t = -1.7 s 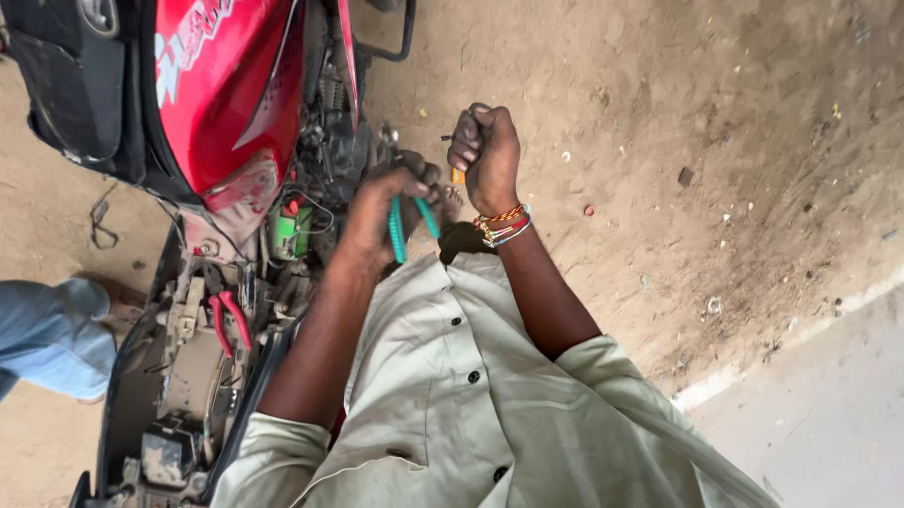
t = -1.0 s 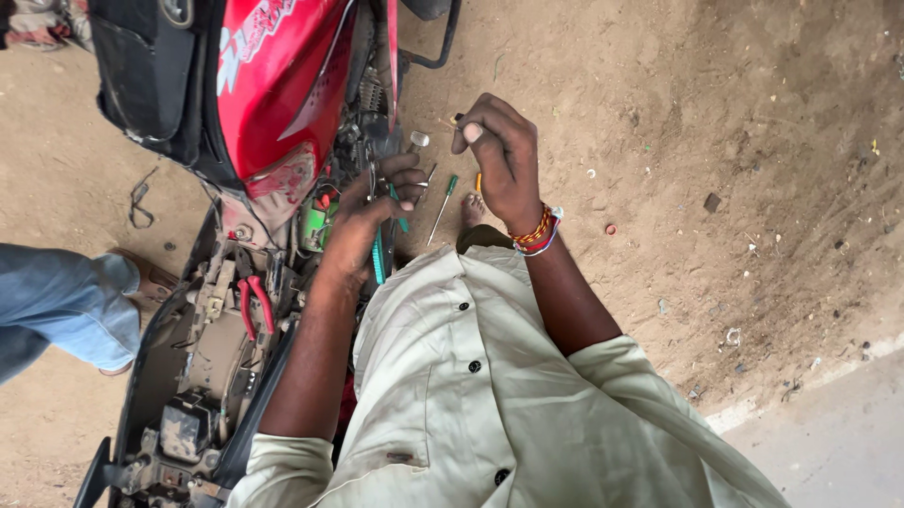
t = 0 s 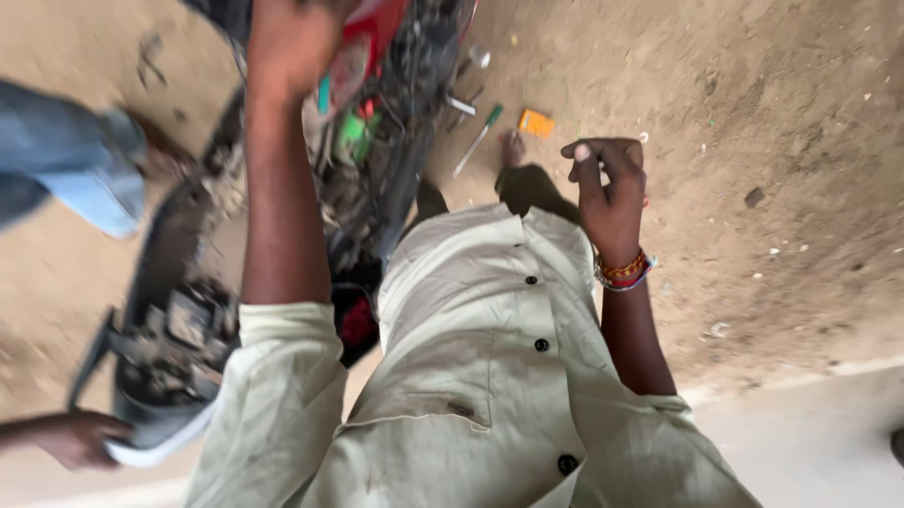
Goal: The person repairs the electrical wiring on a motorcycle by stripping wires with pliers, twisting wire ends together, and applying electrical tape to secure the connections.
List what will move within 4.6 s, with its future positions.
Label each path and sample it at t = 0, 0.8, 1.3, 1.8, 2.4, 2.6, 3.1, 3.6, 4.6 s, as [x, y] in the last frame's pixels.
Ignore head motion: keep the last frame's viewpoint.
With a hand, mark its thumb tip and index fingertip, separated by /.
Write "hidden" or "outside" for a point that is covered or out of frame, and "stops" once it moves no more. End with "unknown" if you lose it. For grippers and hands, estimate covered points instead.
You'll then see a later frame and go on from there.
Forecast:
teal-handled wire stripper pliers: [325, 82] [406, 287] [400, 285] [415, 299] [329, 247] [319, 237] [323, 235] [320, 239] [315, 242]
wiring harness with black connector: hidden hidden hidden hidden [344, 221] [332, 215] [325, 212] [323, 215] [326, 221]
left hand: outside [408, 275]/[401, 271] [404, 274]/[397, 269] [422, 286]/[410, 284] [340, 229]/[333, 225] [326, 221]/[325, 222] [331, 226]/[328, 224] [327, 224]/[325, 225] [320, 226]/[321, 226]
right hand: [582, 147]/[570, 158] [340, 202]/[337, 185] [340, 201]/[344, 197] [345, 183]/[351, 173] [358, 233]/[353, 224] [348, 228]/[342, 217] [336, 217]/[323, 207] [330, 218]/[324, 208] [336, 222]/[340, 223]

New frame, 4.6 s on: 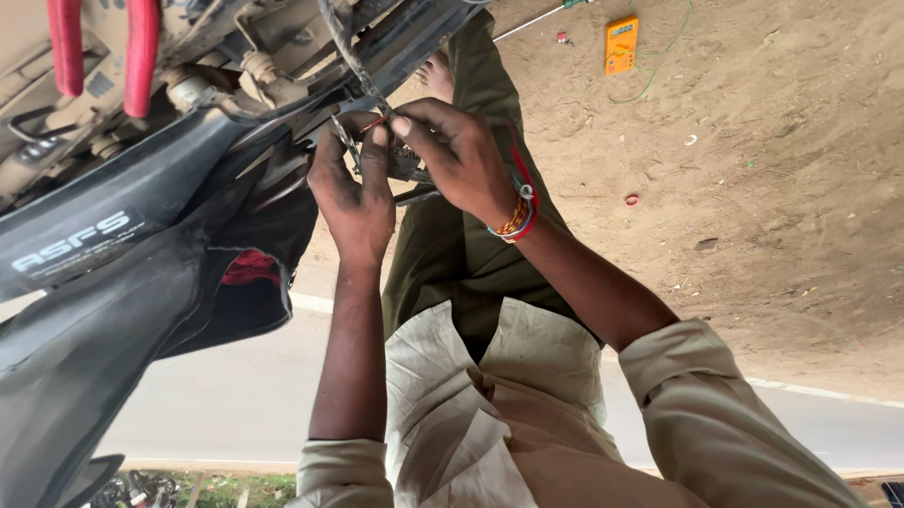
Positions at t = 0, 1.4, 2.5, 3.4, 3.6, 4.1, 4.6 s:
teal-handled wire stripper pliers: [352, 152] [376, 166] [371, 155] [384, 161] [381, 142] stops
wiring harness with black connector: [387, 116] [413, 100] [412, 98] [422, 102] [423, 102] [422, 98] [434, 120]
left hand: [380, 129]/[378, 127] [412, 171]/[401, 153] [404, 127]/[394, 124] [403, 123]/[407, 128] [395, 140]/[383, 137] [415, 110]/[407, 104] [432, 115]/[417, 94]
right hand: [402, 129]/[398, 125] [414, 111]/[434, 101] [415, 117]/[431, 100] [425, 109]/[435, 94] [432, 108]/[436, 93] [431, 112]/[436, 93] [446, 108]/[444, 101]

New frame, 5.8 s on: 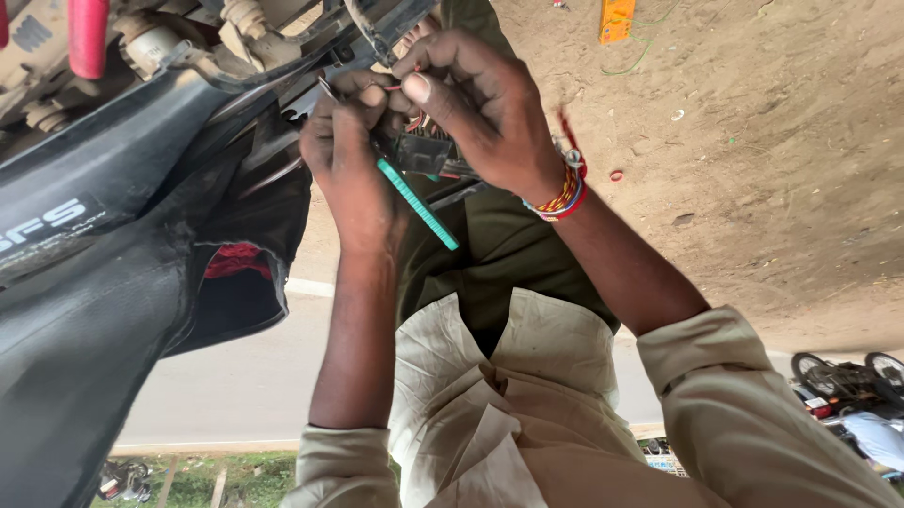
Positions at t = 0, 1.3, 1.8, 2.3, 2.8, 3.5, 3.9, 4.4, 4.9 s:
teal-handled wire stripper pliers: [376, 155] [348, 235] [385, 175] [391, 146] [392, 145] [398, 160] [391, 172] [388, 184] [335, 160]
wiring harness with black connector: [404, 92] [410, 85] [416, 81] [411, 84] [413, 89] [411, 111] [409, 107] [414, 93] [410, 69]
short black wire piece: hidden [451, 159] hidden hidden hidden [444, 220] [441, 223] [446, 200] [451, 178]
left hand: [365, 94]/[380, 91] [315, 216]/[385, 162] [390, 186]/[358, 120] [397, 172]/[361, 79] [393, 163]/[378, 103] [413, 190]/[419, 162] [417, 206]/[430, 144] [415, 203]/[406, 157] [386, 143]/[352, 99]
right hand: [419, 81]/[411, 75] [420, 84]/[414, 73] [421, 77]/[424, 62] [415, 86]/[417, 73] [414, 84]/[414, 69] [401, 83]/[426, 119] [401, 82]/[426, 121] [420, 48]/[427, 102] [413, 102]/[405, 76]

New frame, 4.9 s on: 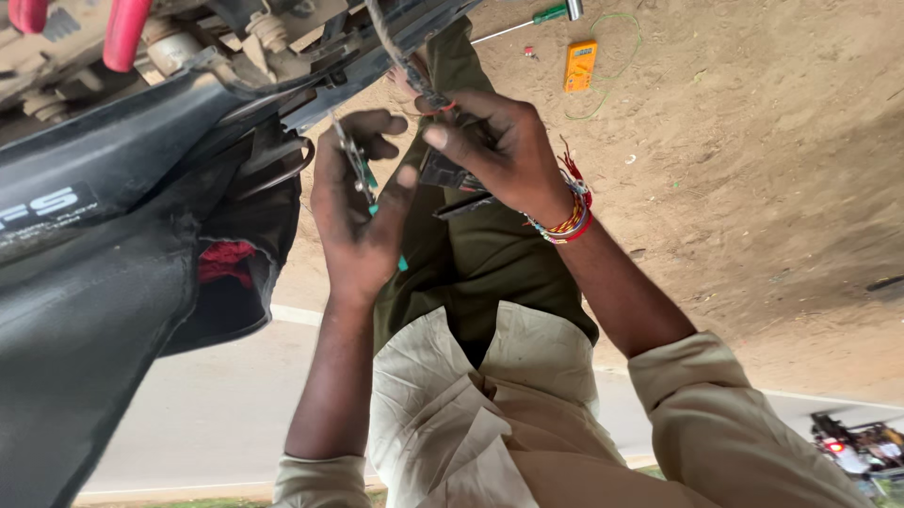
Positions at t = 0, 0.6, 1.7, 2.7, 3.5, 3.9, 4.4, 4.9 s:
teal-handled wire stripper pliers: [363, 183] [403, 155] [387, 179] [371, 197] [341, 187] [343, 176] [377, 144] [386, 145]
wiring harness with black connector: [435, 107] [440, 117] [408, 117] [368, 103] [409, 94] [420, 98] stops
short black wire piece: [463, 206] [468, 198] hidden hidden [413, 178] hidden hidden hidden
left hand: [411, 171]/[385, 130] [397, 190]/[388, 79] [384, 197]/[372, 180] [398, 197]/[385, 194] [384, 180]/[348, 130] [368, 161]/[331, 86] [366, 161]/[365, 77] [382, 158]/[378, 80]
right hand: [436, 137]/[429, 112] [439, 145]/[433, 126] [399, 149]/[412, 74] [356, 144]/[364, 123] [382, 111]/[387, 69] [392, 114]/[419, 52] [404, 120]/[414, 56] [402, 122]/[427, 59]

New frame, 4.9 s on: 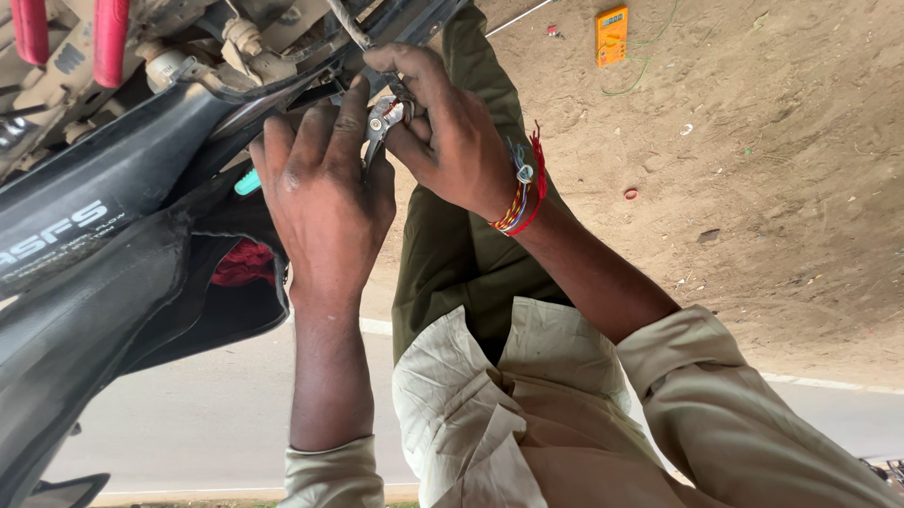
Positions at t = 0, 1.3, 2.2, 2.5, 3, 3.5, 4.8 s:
teal-handled wire stripper pliers: [371, 144] [379, 161] [326, 229] [269, 181] outside hidden outside
wiring harness with black connector: [400, 93] [407, 90] [376, 116] [371, 88] [406, 124] outside outside
short black wire piece: hidden hidden [433, 197] [426, 172] [437, 190] [493, 118] [484, 67]
left hand: [372, 158]/[355, 80] [387, 148]/[357, 122] [359, 173]/[293, 174] [326, 145]/[260, 108] outside unknown
right hand: [390, 120]/[398, 52] [401, 110]/[394, 94] [406, 94]/[396, 78] [381, 74]/[369, 47] [410, 123]/[404, 90] [507, 51]/[461, 60] [484, 88]/[474, 86]

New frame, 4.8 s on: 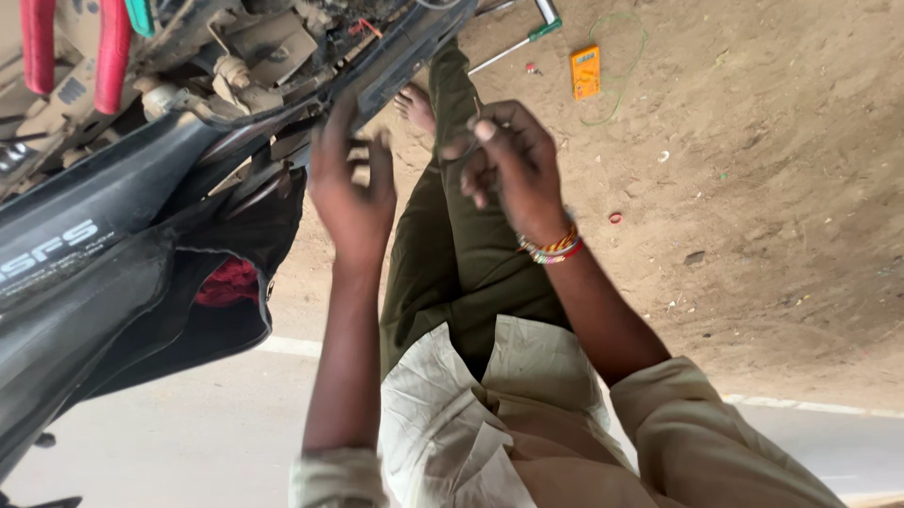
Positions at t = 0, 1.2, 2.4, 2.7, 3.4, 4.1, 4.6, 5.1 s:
wiring harness with black connector: [356, 25] [391, 114] [385, 104] [385, 94] [397, 78] [379, 69] [381, 83] [362, 71]
short black wire piece: [479, 116] [422, 162] hidden hidden [426, 119] [436, 174] [434, 134] hidden
left hand: [381, 134]/[356, 100] [383, 138]/[380, 130] [387, 199]/[391, 207] [384, 162]/[369, 137] [365, 138]/[359, 130] [378, 143]/[375, 132] [381, 143]/[374, 138] [378, 141]/[376, 141]
right hand: [479, 134]/[470, 132] [402, 129]/[407, 146] [408, 144]/[414, 143] [406, 138]/[414, 138] [428, 125]/[431, 116] [429, 163]/[416, 148] [444, 140]/[436, 116] [396, 109]/[393, 89]

